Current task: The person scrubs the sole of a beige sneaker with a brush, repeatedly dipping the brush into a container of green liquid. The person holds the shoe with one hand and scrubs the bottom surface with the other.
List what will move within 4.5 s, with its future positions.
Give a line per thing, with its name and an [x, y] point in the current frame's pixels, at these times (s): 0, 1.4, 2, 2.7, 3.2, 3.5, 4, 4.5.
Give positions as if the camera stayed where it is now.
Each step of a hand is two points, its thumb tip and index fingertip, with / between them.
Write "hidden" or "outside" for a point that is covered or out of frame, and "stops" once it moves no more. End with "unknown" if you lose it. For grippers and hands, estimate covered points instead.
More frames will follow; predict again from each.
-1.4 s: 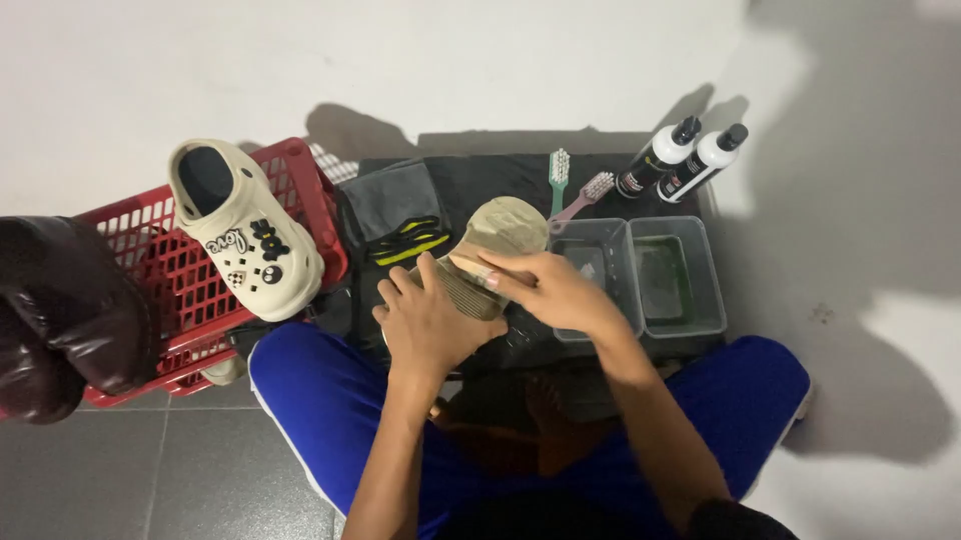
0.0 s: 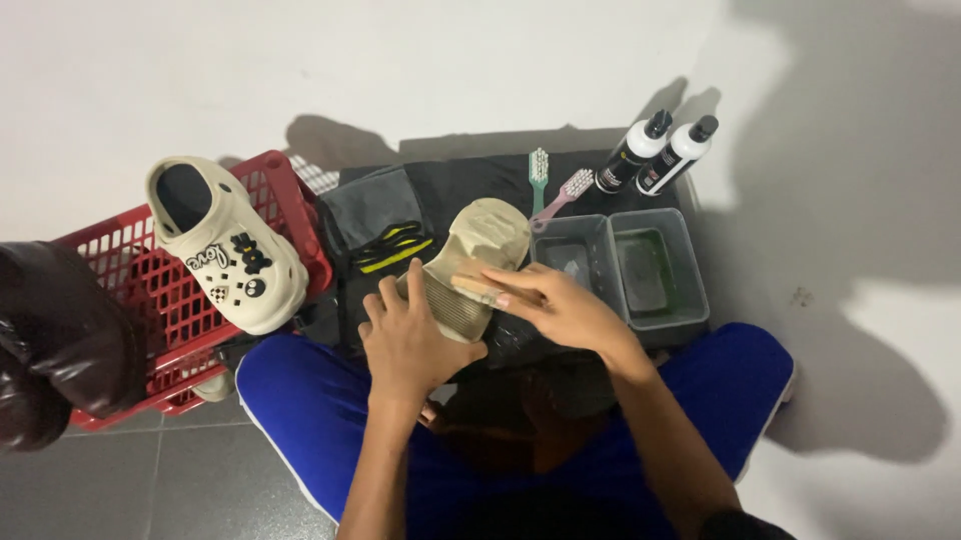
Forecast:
wooden scrub brush: [486, 289] [468, 279] [488, 290] [466, 273] [462, 275] [478, 292] [479, 288] [486, 291]
right hand: [501, 301]/[483, 265] [478, 292]/[465, 260] [504, 299]/[488, 265] [478, 289]/[463, 259] [474, 291]/[459, 259] [487, 307]/[474, 272] [491, 301]/[475, 269] [495, 309]/[479, 274]

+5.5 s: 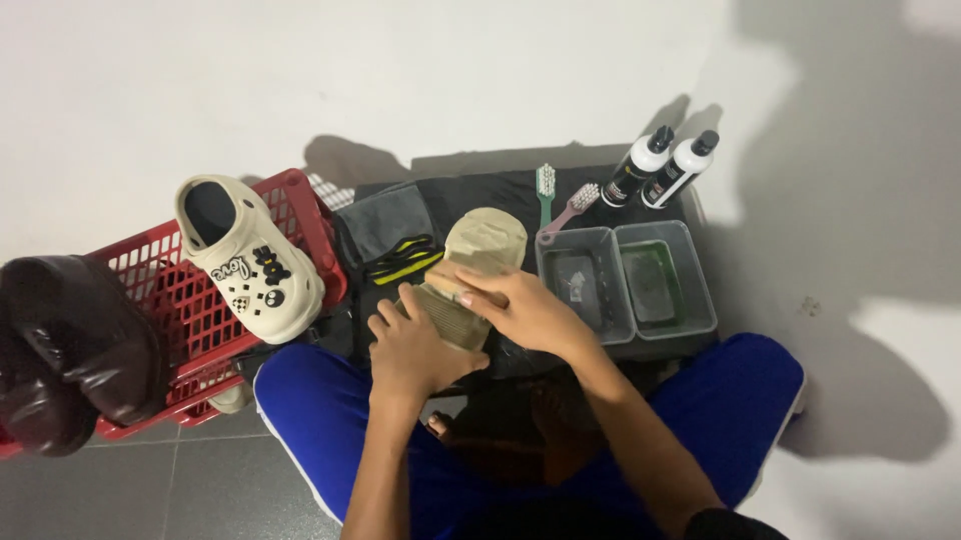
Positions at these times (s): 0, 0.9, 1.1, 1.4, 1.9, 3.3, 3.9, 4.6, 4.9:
wooden scrub brush: [463, 285] [477, 287] [480, 291] [471, 290] [473, 287] [488, 293] [491, 278] [481, 252] [510, 265]
right hand: [471, 299]/[455, 268] [485, 304]/[474, 276] [490, 310]/[475, 278] [479, 301]/[468, 269] [477, 302]/[468, 272] [496, 310]/[484, 278] [485, 302]/[490, 274] [473, 272]/[473, 247] [503, 288]/[508, 258]

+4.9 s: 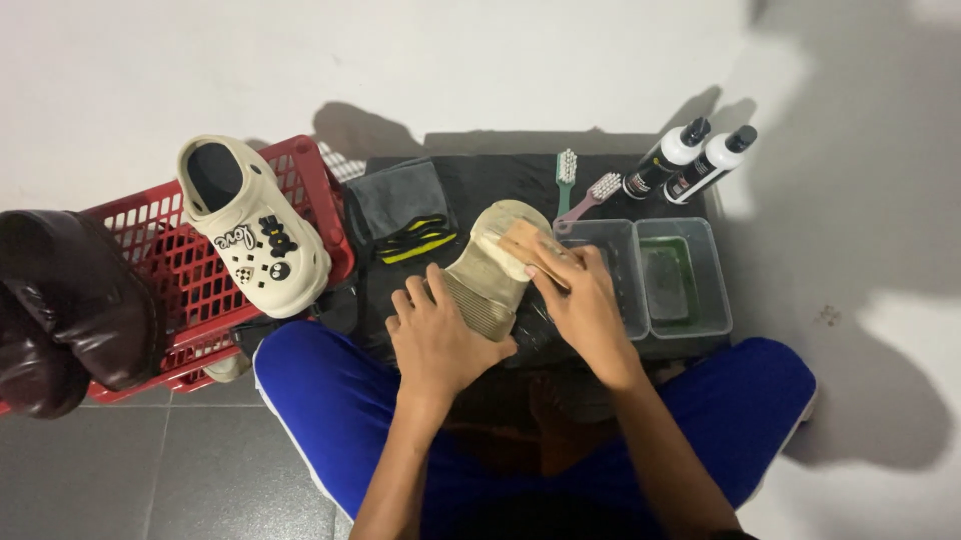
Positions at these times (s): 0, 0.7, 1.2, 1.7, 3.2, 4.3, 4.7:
wooden scrub brush: [536, 252] [535, 246] [535, 250] [526, 269] [506, 254] stops
right hand: [527, 275]/[534, 244] [524, 269]/[528, 235] [528, 278]/[527, 241] [529, 298]/[514, 263] [507, 284]/[488, 251] stops

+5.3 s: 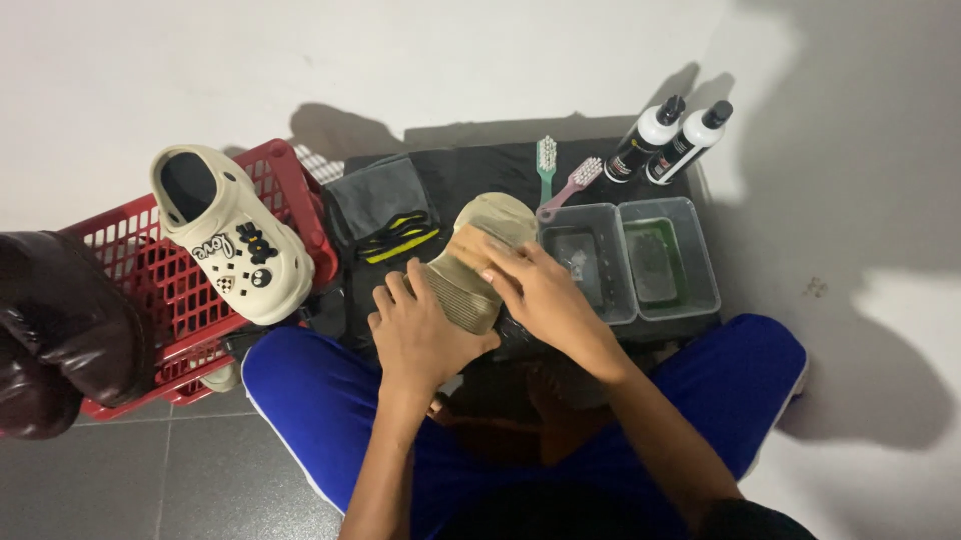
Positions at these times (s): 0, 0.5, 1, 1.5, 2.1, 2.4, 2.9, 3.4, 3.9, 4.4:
beige shoe with ridged sole: [468, 273] [471, 272] [473, 270] [480, 243] [470, 235] stops
wooden scrub brush: [486, 255] [474, 269] [474, 268] [472, 250] [475, 252] [480, 252] [485, 249] [481, 241] [467, 242] [446, 235]
left hand: [497, 337]/[415, 265] [502, 342]/[417, 265] [504, 337]/[419, 264] [494, 314]/[421, 247] [494, 301]/[412, 250] [497, 293]/[416, 249] [502, 293]/[417, 246] [502, 293]/[414, 243] [493, 294]/[413, 247] [496, 301]/[416, 249]
right hand: [488, 277]/[475, 243] [483, 281]/[470, 248] [484, 277]/[472, 250] [476, 279]/[469, 236] [475, 282]/[463, 248] [477, 279]/[472, 239] [483, 275]/[478, 241] [477, 267]/[472, 233] [462, 270]/[458, 236] [441, 258]/[439, 231]

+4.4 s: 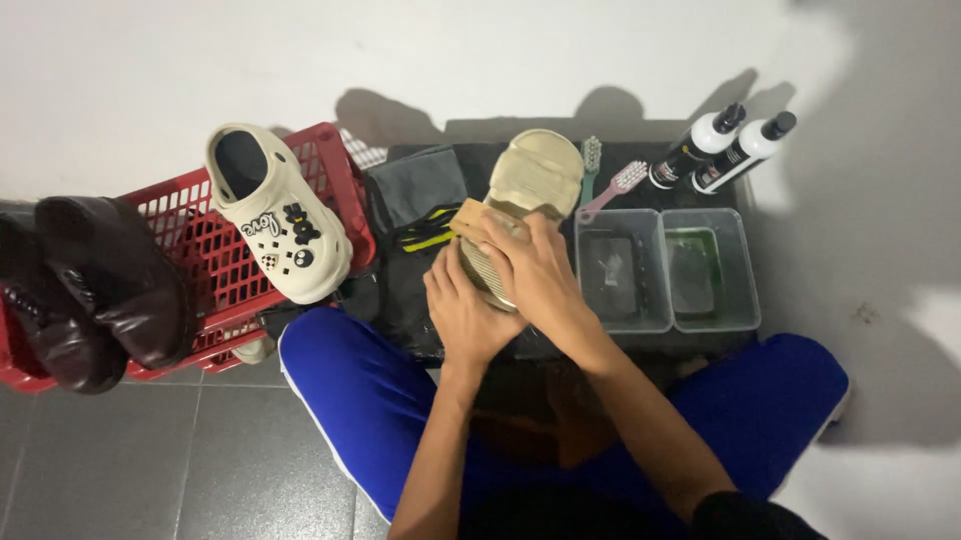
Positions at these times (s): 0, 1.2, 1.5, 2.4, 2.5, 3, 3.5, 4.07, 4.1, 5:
wooden scrub brush: [490, 226] [503, 234] [543, 249] [523, 242] [543, 247] [518, 242] [512, 238] [519, 242] [510, 237] [554, 252]
right hand: [483, 249]/[483, 222] [504, 260]/[495, 226] [542, 275]/[528, 241] [524, 268]/[512, 236] [542, 274]/[532, 240] [518, 269]/[505, 232] [518, 264]/[503, 232] [518, 268]/[506, 234] [509, 265]/[497, 232] [560, 277]/[541, 247]

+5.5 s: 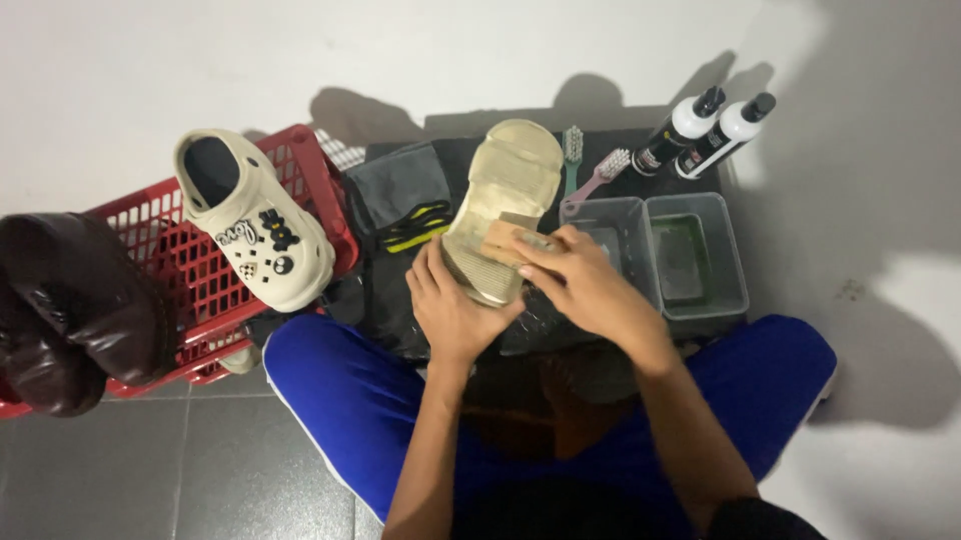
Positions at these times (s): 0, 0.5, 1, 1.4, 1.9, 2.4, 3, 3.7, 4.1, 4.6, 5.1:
beige shoe with ridged sole: [502, 216] [496, 214] [493, 212] [492, 214] [484, 213] [488, 211] [487, 210] [483, 207] [483, 207] [488, 212] [485, 215]
wooden scrub brush: [522, 246] [508, 234] [501, 228] [528, 231] [550, 228] [542, 223] [530, 229] [540, 240] [536, 240] [523, 239] [518, 237]
left hand: [524, 291]/[441, 238] [521, 286]/[439, 234] [515, 284]/[436, 235] [518, 290]/[433, 233] [517, 280]/[427, 229] [519, 282]/[429, 228] [518, 280]/[429, 228] [515, 278]/[424, 227] [515, 278]/[425, 225] [512, 284]/[430, 230] [510, 287]/[428, 233]
right hand: [526, 273]/[511, 245] [508, 263]/[492, 236] [500, 262]/[486, 231] [525, 259]/[511, 234] [542, 256]/[529, 226] [537, 251]/[524, 223] [532, 255]/[520, 232] [537, 272]/[529, 239] [540, 259]/[526, 235] [521, 266]/[511, 244] [516, 262]/[502, 235]

